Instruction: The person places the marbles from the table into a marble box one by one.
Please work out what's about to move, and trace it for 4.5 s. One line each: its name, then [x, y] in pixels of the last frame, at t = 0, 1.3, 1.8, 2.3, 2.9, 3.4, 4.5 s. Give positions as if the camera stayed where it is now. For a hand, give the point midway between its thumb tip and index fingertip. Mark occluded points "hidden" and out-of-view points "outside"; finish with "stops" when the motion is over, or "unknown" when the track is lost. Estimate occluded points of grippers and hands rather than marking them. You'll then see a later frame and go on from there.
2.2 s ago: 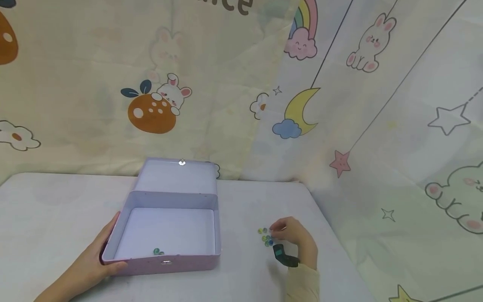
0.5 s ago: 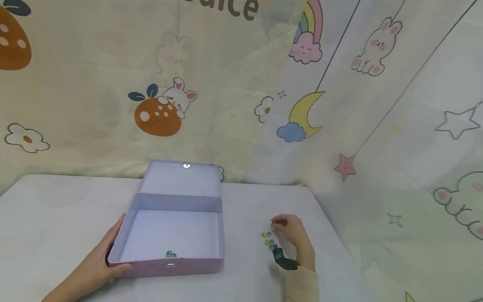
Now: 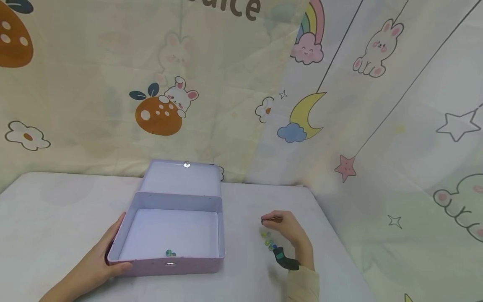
dark blue marble: [263, 221] [211, 219] [202, 217] [184, 237] [186, 249] hidden hidden
right hand: [264, 223] [212, 219] [201, 219] [185, 239] [188, 249] [190, 251] [201, 224]

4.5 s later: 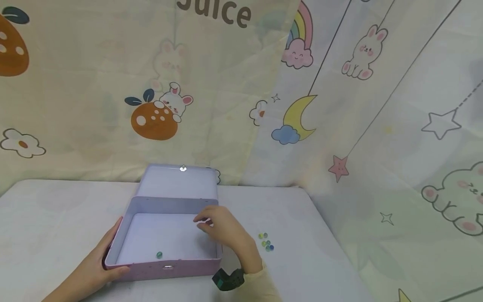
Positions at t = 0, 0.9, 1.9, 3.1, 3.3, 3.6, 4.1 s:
right hand: [197, 225] [268, 224] [270, 236] [268, 238] [267, 238] [267, 237] [269, 232]

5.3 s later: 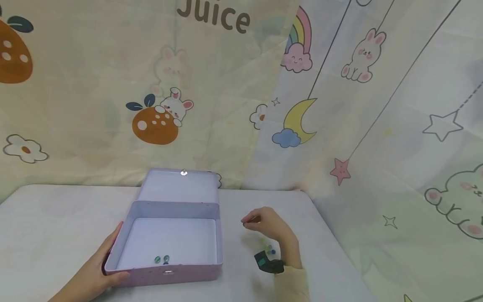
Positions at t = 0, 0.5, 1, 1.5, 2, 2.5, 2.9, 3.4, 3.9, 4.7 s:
clear blue-green marble: [244, 224] [222, 226] [205, 225] [187, 242] [181, 254] [183, 256] [153, 263] stops
right hand: [245, 226] [224, 229] [204, 227] [189, 247] [185, 258] [186, 260] [181, 250] [211, 224] [257, 226] [259, 241]

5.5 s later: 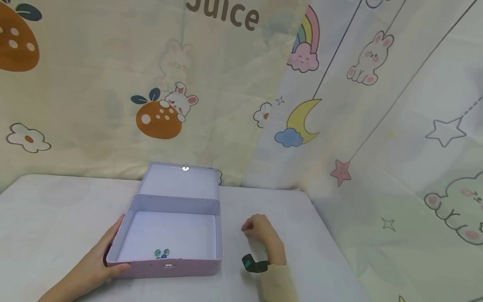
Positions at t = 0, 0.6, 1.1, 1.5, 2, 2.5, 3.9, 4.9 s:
yellow marble: [244, 230] [243, 230] [238, 227] [233, 224] [223, 223] [208, 216] [186, 240] [189, 250]
right hand: [246, 233] [246, 234] [239, 230] [234, 226] [223, 225] [208, 218] [188, 244] [190, 252]

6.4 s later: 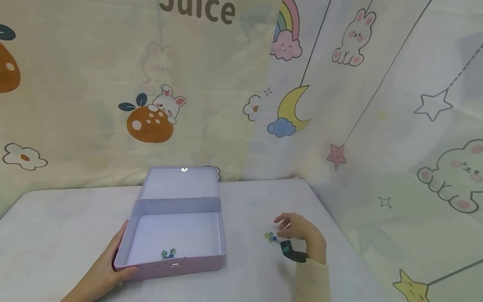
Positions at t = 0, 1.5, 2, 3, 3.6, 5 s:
blue marble: [275, 238] [275, 226] [249, 213] [187, 224] [184, 226] [179, 253]
right hand: [278, 231] [278, 227] [251, 214] [190, 226] [187, 228] [193, 211]

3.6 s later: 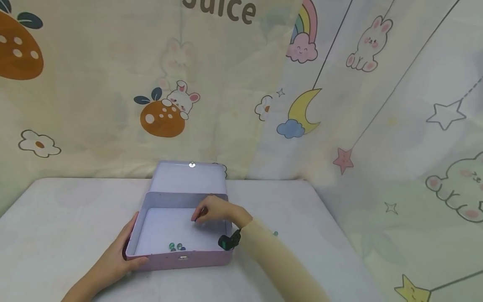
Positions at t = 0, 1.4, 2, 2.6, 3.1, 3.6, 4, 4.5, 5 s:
blue marble: [195, 221] [190, 247] stops
green marble: [275, 233] [275, 233] [275, 233] [275, 233] [274, 229] [273, 227] [273, 222] [264, 217] [250, 214]
right hand: [196, 223] [204, 207] [264, 203] [277, 228] [276, 231] [276, 229] [275, 225] [266, 220] [251, 216]

